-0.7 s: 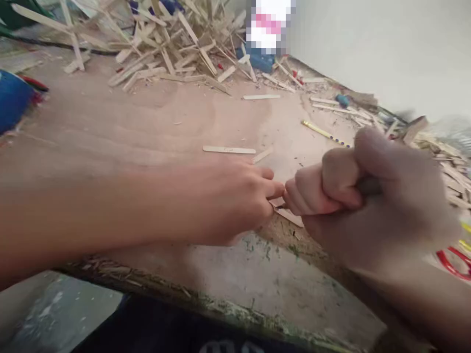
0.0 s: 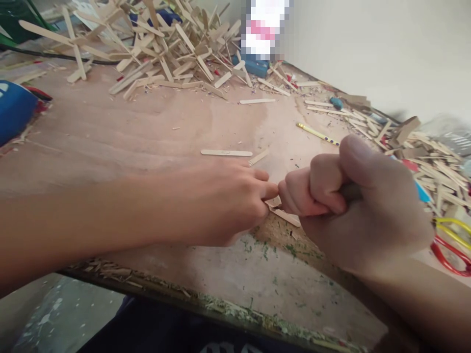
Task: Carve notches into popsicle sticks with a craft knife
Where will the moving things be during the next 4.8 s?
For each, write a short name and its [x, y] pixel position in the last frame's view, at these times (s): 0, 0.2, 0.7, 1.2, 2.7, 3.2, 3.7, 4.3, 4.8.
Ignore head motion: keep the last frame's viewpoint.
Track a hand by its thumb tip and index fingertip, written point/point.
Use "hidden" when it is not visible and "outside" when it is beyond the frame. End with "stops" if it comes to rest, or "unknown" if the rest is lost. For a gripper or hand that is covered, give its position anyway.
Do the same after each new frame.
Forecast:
wooden-handled craft knife: [316, 200] [317, 192] [316, 193] [315, 201] [305, 172] [330, 190] [361, 213] [363, 217] [350, 204]
wooden popsicle stick: [283, 215] [283, 215] [280, 213] [282, 214] [281, 214] [287, 220] [293, 228] [292, 229] [284, 222]
right hand: [317, 141]/[360, 208] [332, 119]/[357, 199] [332, 111]/[354, 207] [322, 125]/[356, 222] [279, 148]/[308, 177] unknown

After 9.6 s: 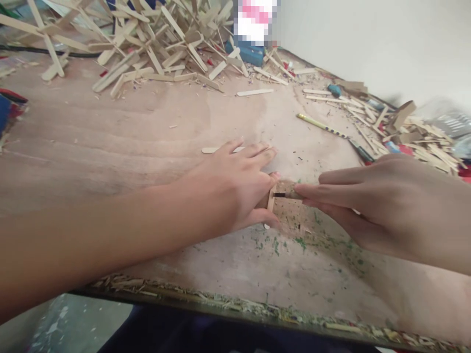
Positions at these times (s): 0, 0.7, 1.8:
right hand: [321, 199]/[305, 211] [327, 198]/[300, 193] unknown

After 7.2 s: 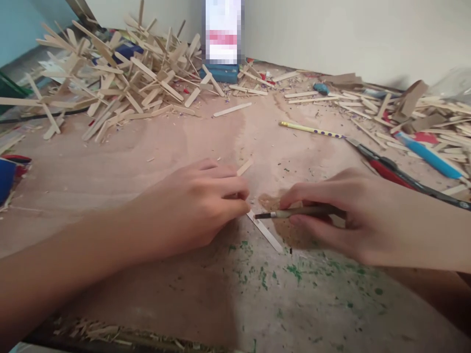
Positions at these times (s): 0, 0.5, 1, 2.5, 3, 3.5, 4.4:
wooden-handled craft knife: [302, 211] [304, 210] [306, 208] [302, 209] [299, 210] [298, 208] [289, 181]
wooden popsicle stick: [263, 229] [267, 214] [267, 214] [266, 214] [265, 216] [264, 216] [271, 223]
left hand: [235, 203]/[242, 214] [233, 207]/[236, 218] [232, 204]/[233, 221] [235, 213]/[228, 229] [233, 215]/[226, 230] [234, 213]/[230, 226] [230, 213]/[243, 227]

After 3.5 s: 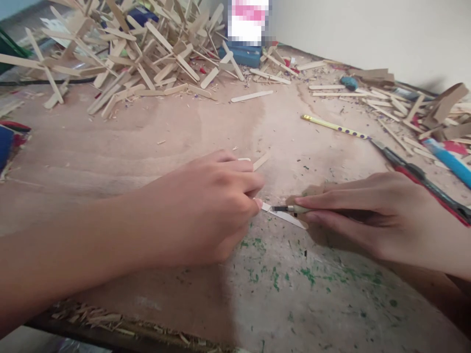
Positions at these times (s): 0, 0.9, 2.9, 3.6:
wooden-handled craft knife: [322, 210] [311, 180] [323, 187] [336, 165]
wooden popsicle stick: [281, 215] [300, 229] [282, 199] [311, 219]
left hand: [251, 208]/[242, 221] [245, 208]/[257, 224] [252, 193]/[245, 194] [248, 202]/[275, 211]
right hand: [310, 214]/[291, 215] [303, 179]/[299, 183] [329, 184]/[300, 181] [335, 164]/[306, 166]

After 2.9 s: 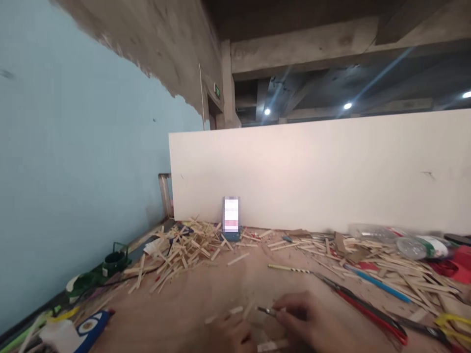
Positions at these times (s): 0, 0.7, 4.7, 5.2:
wooden-handled craft knife: [278, 315] [276, 296] [279, 291] [279, 296]
wooden popsicle stick: [271, 345] [266, 337] [266, 337] [262, 343]
left hand: [248, 349]/outside [238, 343]/[259, 351] unknown
right hand: [275, 311]/[269, 315] [272, 296]/[266, 301] [275, 289]/[270, 298] [275, 294]/[270, 301]

